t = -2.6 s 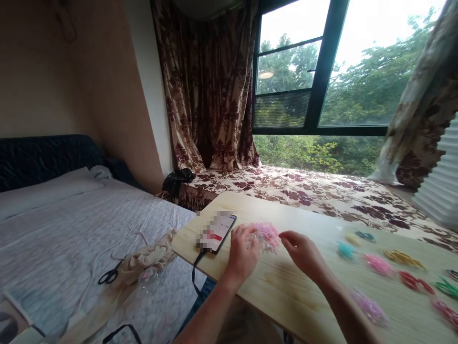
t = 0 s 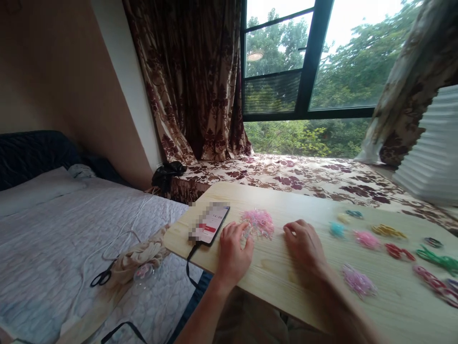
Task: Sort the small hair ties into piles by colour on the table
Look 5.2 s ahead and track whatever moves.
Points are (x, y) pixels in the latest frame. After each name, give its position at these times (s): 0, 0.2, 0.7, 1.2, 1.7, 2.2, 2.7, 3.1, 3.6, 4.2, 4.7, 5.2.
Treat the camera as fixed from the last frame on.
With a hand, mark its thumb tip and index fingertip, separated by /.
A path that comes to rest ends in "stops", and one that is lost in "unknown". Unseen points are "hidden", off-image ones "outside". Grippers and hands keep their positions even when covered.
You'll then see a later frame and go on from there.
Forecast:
small pink hair tie: (284, 232) (287, 228) (377, 239) hidden hidden hidden hidden hidden hidden hidden hidden hidden
small pale peach hair tie: hidden hidden hidden hidden hidden hidden hidden (276, 233) (279, 231) (278, 233) (310, 286) (313, 297)
right hand: (278, 227)/(281, 221) (284, 227)/(287, 221) (372, 237)/(378, 231) (373, 233)/(380, 228) (285, 218)/(288, 218) (272, 228)/(274, 223) (272, 230)/(274, 226) (275, 230)/(277, 226) (279, 230)/(281, 225) (276, 229)/(280, 226) (318, 291)/(312, 285) (338, 331)/(329, 315)

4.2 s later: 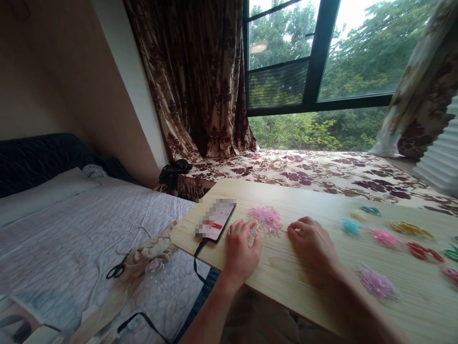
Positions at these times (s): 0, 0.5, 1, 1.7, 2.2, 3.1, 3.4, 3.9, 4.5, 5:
small pale peach hair tie: (288, 231) (324, 287) (328, 300) (326, 298) (399, 268) (368, 223) hidden hidden hidden hidden
right hand: (286, 227)/(289, 224) (333, 294)/(326, 287) (358, 337)/(347, 319) (340, 305)/(332, 304) (393, 265)/(394, 270) (368, 231)/(371, 220) (358, 233)/(360, 223) (400, 235)/(401, 225) (367, 225)/(368, 215) (284, 226)/(285, 219)

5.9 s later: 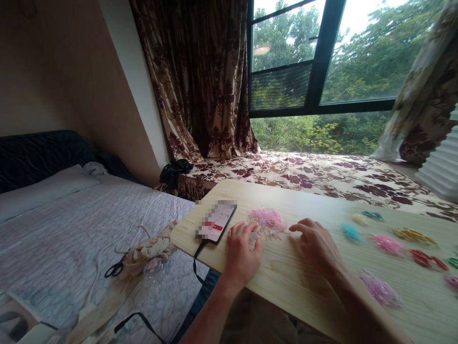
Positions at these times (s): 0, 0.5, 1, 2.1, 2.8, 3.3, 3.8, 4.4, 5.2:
small pale yellow hair tie: (288, 231) (287, 229) (289, 231) (291, 231) (367, 215) (365, 215) hidden hidden hidden
right hand: (288, 232)/(289, 226) (287, 231)/(289, 224) (289, 232)/(291, 225) (287, 232)/(288, 225) (363, 217)/(365, 213) (361, 213)/(364, 210) unknown

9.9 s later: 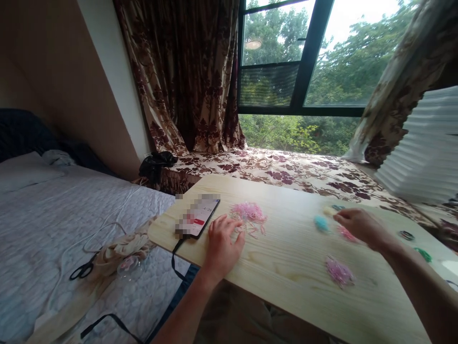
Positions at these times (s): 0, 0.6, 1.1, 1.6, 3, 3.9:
right hand: (330, 220)/(331, 218) (307, 217)/(309, 217) (329, 215)/(331, 210) (322, 224)/(322, 220) (258, 227)/(260, 225) (257, 226)/(257, 225)

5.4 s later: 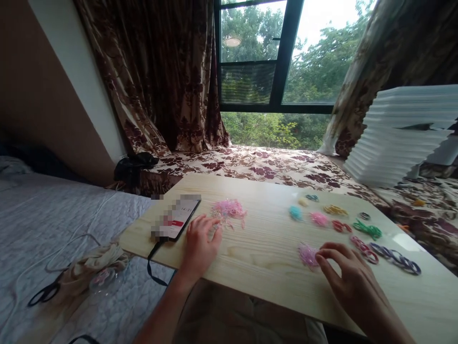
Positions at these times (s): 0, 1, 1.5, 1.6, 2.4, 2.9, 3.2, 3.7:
left hand: (217, 227)/(221, 222) (217, 227)/(222, 220) (217, 227)/(222, 221) (217, 227)/(221, 221) (217, 226)/(221, 220) (209, 225)/(212, 211) (207, 225)/(209, 209) (210, 226)/(212, 212)

